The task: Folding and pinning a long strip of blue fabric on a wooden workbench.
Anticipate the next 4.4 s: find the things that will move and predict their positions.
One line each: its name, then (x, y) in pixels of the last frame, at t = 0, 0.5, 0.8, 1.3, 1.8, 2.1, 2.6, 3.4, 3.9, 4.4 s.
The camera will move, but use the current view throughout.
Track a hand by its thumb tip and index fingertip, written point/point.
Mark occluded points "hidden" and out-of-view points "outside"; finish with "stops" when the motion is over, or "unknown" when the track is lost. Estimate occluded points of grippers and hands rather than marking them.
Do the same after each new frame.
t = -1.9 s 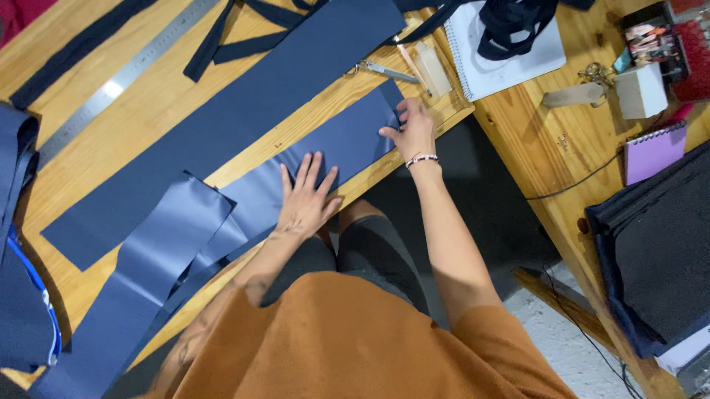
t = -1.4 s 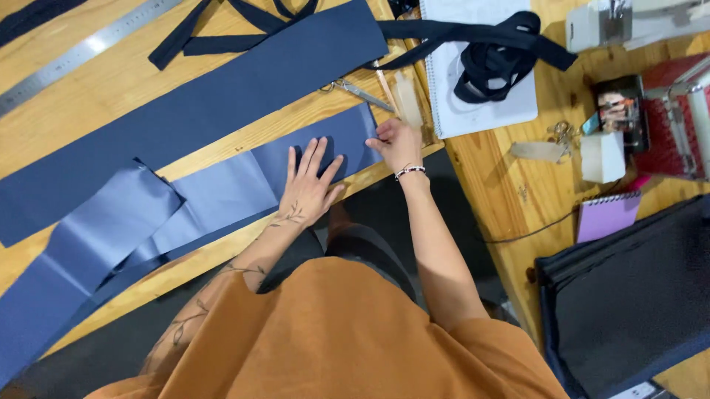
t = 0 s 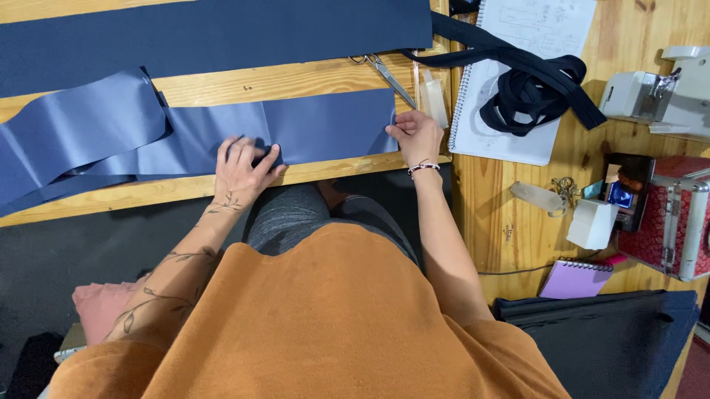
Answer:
left hand: (284, 163)/(278, 149) (287, 166)/(285, 141) (287, 157)/(284, 138) (288, 157)/(286, 132) stops
right hand: (387, 129)/(395, 121) (387, 127)/(396, 120) (390, 126)/(396, 119) (397, 101)/(398, 76) (387, 119)/(394, 115) (392, 124)/(397, 117) (393, 123)/(397, 118) (394, 121)/(397, 119) stops

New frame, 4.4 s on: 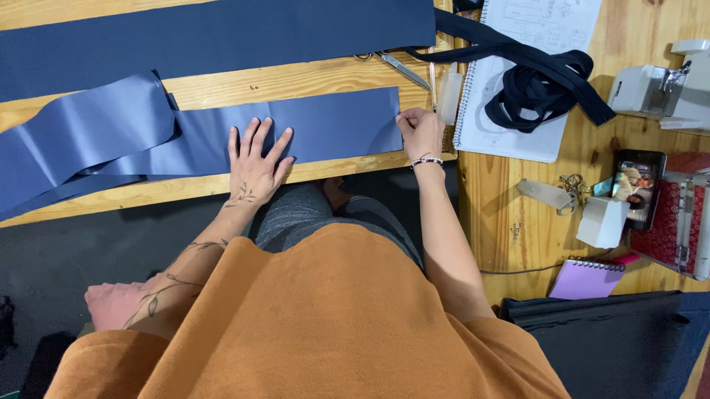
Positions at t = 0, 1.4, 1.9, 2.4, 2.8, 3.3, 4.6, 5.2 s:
shiny blue fabric strip: (200, 141) (240, 139) (255, 138) (256, 140) (254, 143) (246, 141) (210, 132) (208, 134)
left hand: (292, 156)/(292, 131) (401, 141)/(404, 106) (404, 140)/(405, 108) (405, 140)/(408, 109) (405, 142)/(408, 109) (403, 141)/(407, 108) (393, 138)/(397, 94) (383, 105)/(392, 99)
right hand: (399, 116)/(400, 116) (513, 219)/(521, 222) (514, 235)/(518, 239) (516, 216)/(517, 218) (499, 198)/(514, 200) (520, 209)/(524, 205) (396, 114)/(397, 115) (395, 111)/(398, 112)

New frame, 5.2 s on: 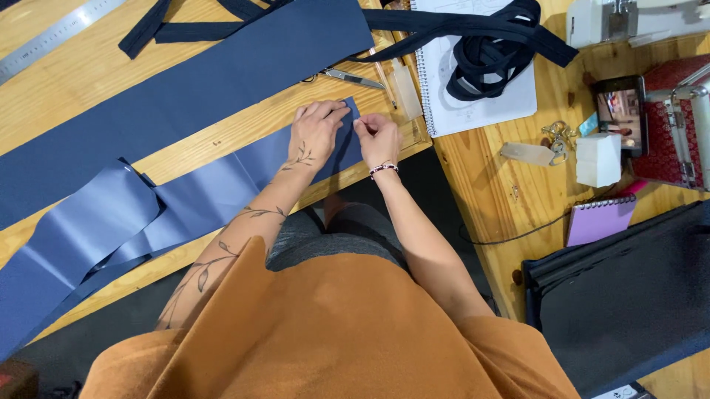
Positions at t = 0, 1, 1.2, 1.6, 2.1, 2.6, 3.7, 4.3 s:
shiny blue fabric strip: (186, 205) (206, 198) (210, 200) (213, 203) (204, 202) (197, 200) stops
left hand: (342, 121)/(349, 112) (351, 134)/(356, 120) (359, 140)/(359, 120) (364, 150)/(360, 122) (366, 150)/(360, 120) (364, 148)/(362, 127) (361, 138)/(360, 127) (360, 145)/(360, 127)
right hand: (355, 122)/(359, 121) (467, 163)/(474, 167) (495, 164)/(512, 169) (501, 165)/(510, 163) (494, 185)/(494, 183) (375, 153)/(377, 150) (373, 149)/(372, 148) (366, 141)/(378, 139)

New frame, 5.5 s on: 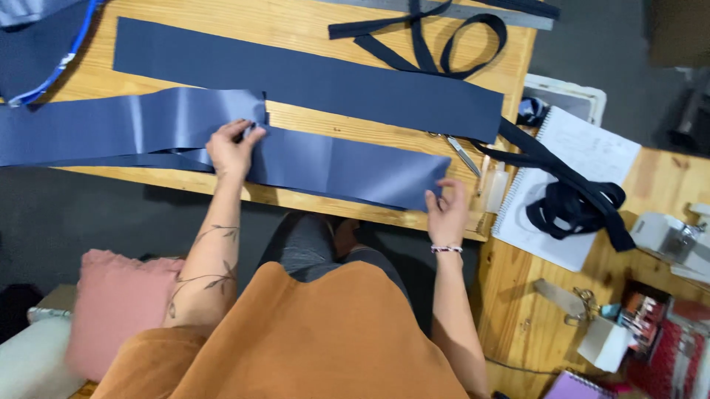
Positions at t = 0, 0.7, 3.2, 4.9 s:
shiny blue fabric strip: (200, 133) (133, 142) outside outside
left hand: (264, 130)/(250, 122) (229, 138)/(230, 140) outside unknown
right hand: (430, 191)/(441, 182) (374, 183)/(379, 175) unknown

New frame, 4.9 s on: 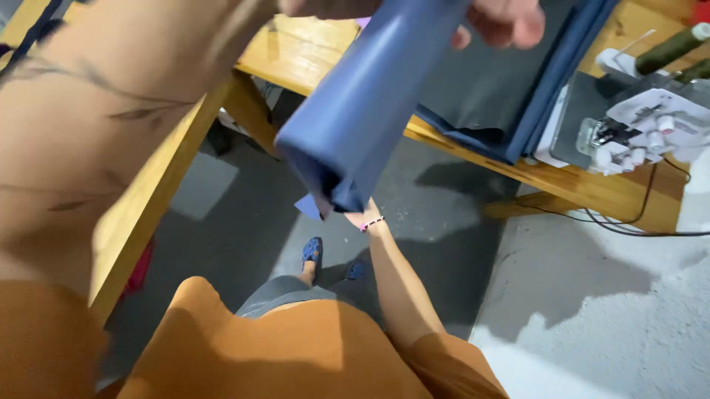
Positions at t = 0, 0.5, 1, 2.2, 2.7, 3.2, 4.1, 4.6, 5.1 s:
shiny blue fabric strip: (366, 105) (146, 148) (296, 141) (388, 13) (479, 31) (460, 44) (448, 49) stops
right hand: (349, 184)/(351, 184) (330, 211)/(334, 208) (405, 87)/(406, 79) unknown

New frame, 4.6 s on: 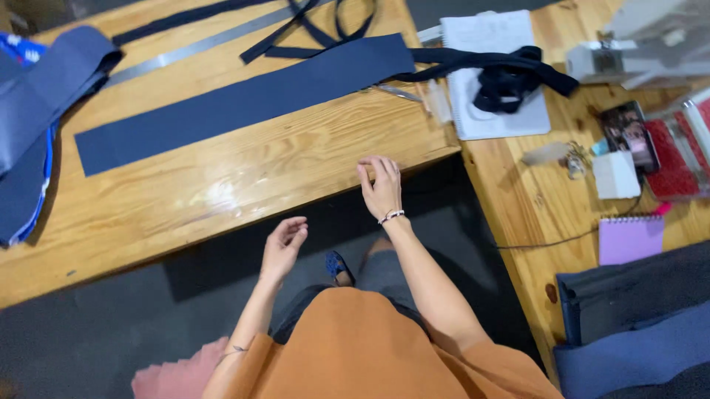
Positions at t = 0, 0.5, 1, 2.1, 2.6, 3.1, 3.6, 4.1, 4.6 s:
matte navy fabric strip: (250, 102) (250, 102) (247, 109) (266, 190) stops
long black zipper tape: (349, 40) (349, 40) (349, 40) (366, 65) (347, 161) (287, 171) (298, 176) (306, 175) (305, 170)
pale orange pencil: (423, 100) (423, 100) (423, 100) (423, 100) (423, 100) (423, 100) (423, 100) (423, 100) (388, 61)
left hand: (305, 230)/(305, 217) (225, 165)/(208, 155) (199, 141)/(171, 126) (240, 140)/(249, 140) (179, 156)/(197, 162) (112, 193)/(108, 208) (118, 197)/(106, 211) (118, 195)/(103, 213) (119, 199)/(108, 217)
right hand: (360, 166)/(362, 162) (390, 78)/(397, 71) (404, 67)/(416, 57) (307, 80)/(302, 77) (281, 165)/(273, 153) (382, 120)/(378, 106) (423, 125)/(430, 115) (438, 100)/(438, 100) (412, 70)/(419, 64)

